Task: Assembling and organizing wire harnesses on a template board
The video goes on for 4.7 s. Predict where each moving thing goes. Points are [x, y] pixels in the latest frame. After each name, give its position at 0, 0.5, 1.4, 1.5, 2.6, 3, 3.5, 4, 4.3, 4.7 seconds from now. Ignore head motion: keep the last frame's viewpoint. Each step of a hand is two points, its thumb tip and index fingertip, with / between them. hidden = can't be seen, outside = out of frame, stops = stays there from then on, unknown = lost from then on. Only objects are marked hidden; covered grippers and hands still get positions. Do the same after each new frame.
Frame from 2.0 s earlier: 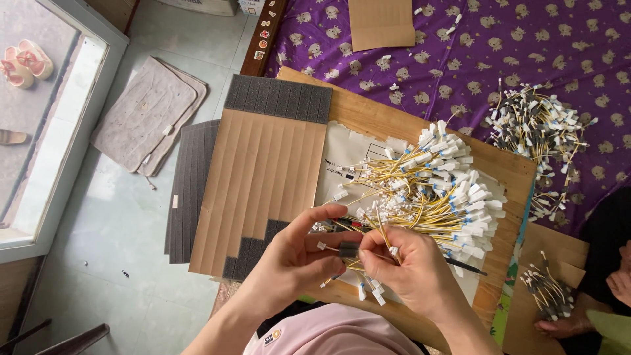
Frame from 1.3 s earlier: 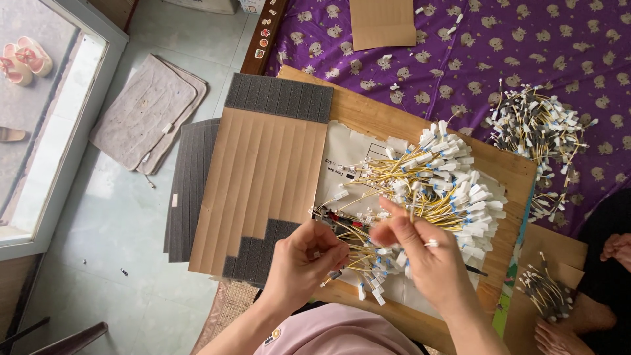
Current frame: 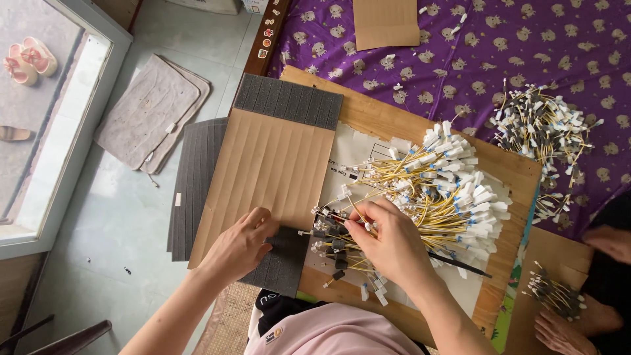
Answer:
few yellow wires with white connectors: [363, 219] [365, 218] [369, 221] [370, 221] [387, 235] [386, 241] [380, 238] [418, 229] [378, 232] [357, 228]
grey foam strip: [280, 234] [293, 226] [343, 230] [345, 230] [347, 247] [344, 238] [344, 240] hidden hidden hidden
left hand: [269, 246]/[274, 231] [293, 229]/[287, 221] [345, 230]/[336, 232] [348, 228]/[337, 232] [336, 236]/[348, 247] [337, 235]/[346, 227] [344, 257]/[341, 204] [346, 251]/[336, 249] [342, 249]/[342, 229] [289, 244]/[293, 216]
right hand: [348, 228]/[350, 224] [359, 230]/[354, 226] [357, 230]/[353, 231] [357, 231]/[353, 231] [366, 247]/[365, 248] [362, 249]/[364, 255] [358, 246]/[362, 256] [406, 210]/[373, 228] [365, 229]/[357, 197] [350, 227]/[342, 214]

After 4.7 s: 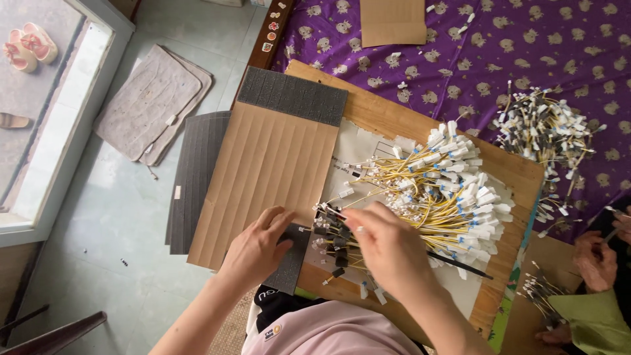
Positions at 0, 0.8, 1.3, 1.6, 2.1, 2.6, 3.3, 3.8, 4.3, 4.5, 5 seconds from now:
few yellow wires with white connectors: [360, 228] [362, 228] [367, 231] [366, 232] [371, 234] [386, 238] [386, 255] [386, 250] [388, 248] [387, 257] [387, 264]
grey foam strip: hidden [277, 238] [345, 235] [346, 229] [344, 227] [358, 219] [352, 236] [353, 243] [362, 232] [358, 242] [360, 258]
left hand: [290, 242]/[294, 214] [288, 247]/[270, 229] [342, 241]/[338, 240] [342, 234]/[338, 236] [340, 224]/[341, 235] [318, 212]/[352, 226] [355, 244]/[353, 220] [350, 259]/[354, 205] [358, 261]/[358, 205] [353, 256]/[346, 194] [357, 274]/[354, 204]
right hand: [353, 227]/[345, 214] [360, 233]/[352, 215] [361, 232]/[352, 219] [360, 232]/[352, 220] [359, 235]/[355, 226] [371, 239]/[373, 247] [367, 258]/[367, 259] [368, 250]/[369, 258] [367, 250]/[378, 272] [369, 259]/[377, 274] [373, 271]/[386, 290]

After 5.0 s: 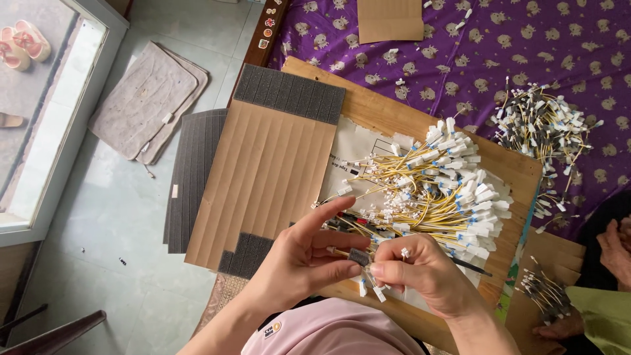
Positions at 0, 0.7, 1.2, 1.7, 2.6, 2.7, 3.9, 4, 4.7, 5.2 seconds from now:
few yellow wires with white connectors: [386, 262] [442, 216] [347, 229] [351, 219] [356, 218] [357, 220] [368, 228] [370, 235] [375, 249] [378, 249]
grey foam strip: hidden hidden hidden [293, 231] [320, 234] [336, 233] [347, 215] [348, 220] [352, 244] [357, 245]
left hand: [356, 273]/[352, 202] [345, 247]/[352, 244] [339, 226]/[342, 221] [297, 237]/[301, 211] [322, 234]/[314, 216] [330, 234]/[326, 230] [314, 213]/[351, 231] [313, 209]/[353, 222] [323, 215]/[348, 221] [341, 238]/[350, 217]
right hand: [372, 269]/[385, 288] [425, 204]/[408, 193] [356, 238]/[333, 200] [350, 220]/[336, 196] [357, 227]/[349, 213] [355, 225]/[346, 213] [365, 230]/[363, 233] [367, 241]/[364, 242] [367, 252]/[367, 257] [373, 253]/[373, 255]

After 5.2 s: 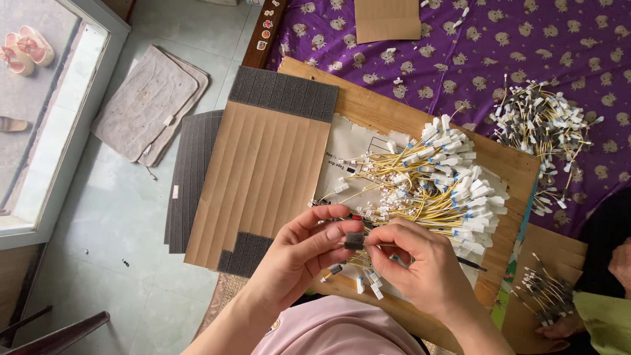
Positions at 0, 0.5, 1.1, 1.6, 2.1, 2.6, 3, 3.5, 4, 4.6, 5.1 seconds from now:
bunch of yellow wires with white connectors: hidden hidden [412, 165] [411, 168] [404, 147] [398, 173] [397, 196] [388, 206] [378, 223] [371, 226] [372, 223]
left hand: [338, 234]/[348, 213] [354, 256]/[356, 221] [341, 250]/[359, 243] [333, 246]/[339, 237] [337, 243]/[341, 237] [333, 241]/[338, 239] [340, 226]/[344, 215] [330, 209]/[332, 202] [315, 202]/[322, 204] [321, 209]/[325, 205] [296, 251]/[302, 221]
right hand: [370, 248]/[369, 250] [372, 251]/[372, 255] [402, 173]/[393, 166] [386, 172]/[389, 181] [399, 156]/[401, 154] [394, 179]/[381, 184] [394, 206]/[374, 212] [370, 217]/[371, 215] [366, 228]/[355, 225] [355, 226]/[351, 224] [356, 223]/[353, 223]

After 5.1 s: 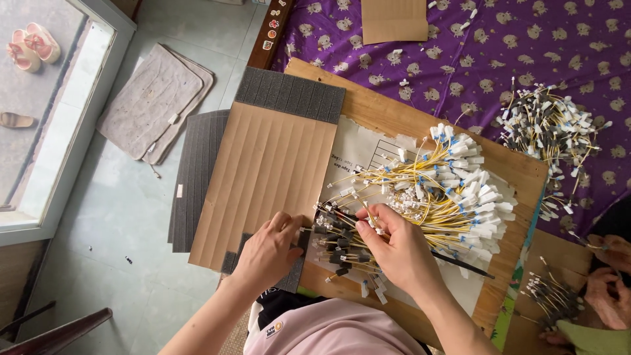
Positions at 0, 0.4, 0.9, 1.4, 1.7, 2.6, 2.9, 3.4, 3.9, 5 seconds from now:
bunch of yellow wires with white connectors: [376, 225] [375, 226] [375, 225] [376, 224] [377, 221] [378, 221] [378, 223] [383, 227] [401, 235] [408, 252]
grey foam strip: hidden hidden [298, 245] [299, 237] [340, 235] [347, 227] [347, 227] [349, 224] [356, 221] [360, 254]
left hand: [299, 251]/[305, 221] [301, 233]/[312, 227] [291, 254]/[309, 233] [300, 247]/[291, 240] [332, 239]/[325, 223] [344, 233]/[336, 238] [346, 229]/[338, 235] [345, 222]/[349, 237] [317, 207]/[356, 222] [348, 259]/[350, 223]
right hand: [360, 225]/[357, 224] [360, 226]/[358, 225] [359, 225]/[357, 225] [360, 225]/[358, 225] [362, 225]/[358, 224] [363, 225]/[359, 224] [363, 226]/[359, 221] [365, 230]/[364, 230] [371, 241]/[373, 247] [373, 266]/[377, 270]

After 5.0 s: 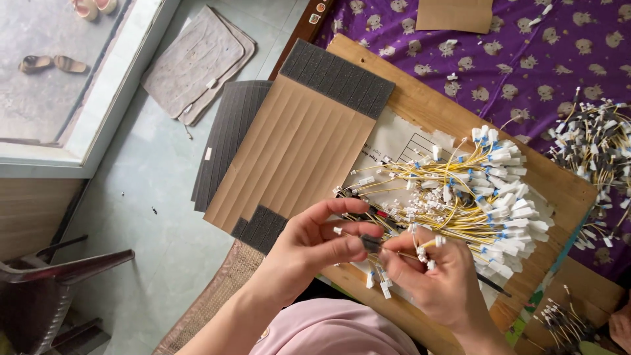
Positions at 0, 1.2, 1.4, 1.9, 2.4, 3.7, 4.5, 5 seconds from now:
bunch of yellow wires with white connectors: [421, 249] [448, 249] [438, 263] [416, 236] [392, 219] [395, 222] stops
grey foam strip: hidden hidden hidden [253, 226] [277, 216] [363, 218] [367, 217] [371, 216]
left hand: [357, 244]/[366, 209] [276, 205]/[286, 199] [260, 237]/[272, 207] [260, 235]/[250, 213] [282, 225]/[270, 217] [360, 224]/[347, 226] [363, 218]/[350, 223] [370, 211]/[366, 224]
right hand: [381, 257]/[385, 262] [440, 255]/[434, 226] [425, 255]/[405, 254] [395, 229]/[381, 219] [366, 211]/[362, 208] [377, 218]/[371, 206] [378, 221]/[369, 209] [379, 226]/[370, 210]

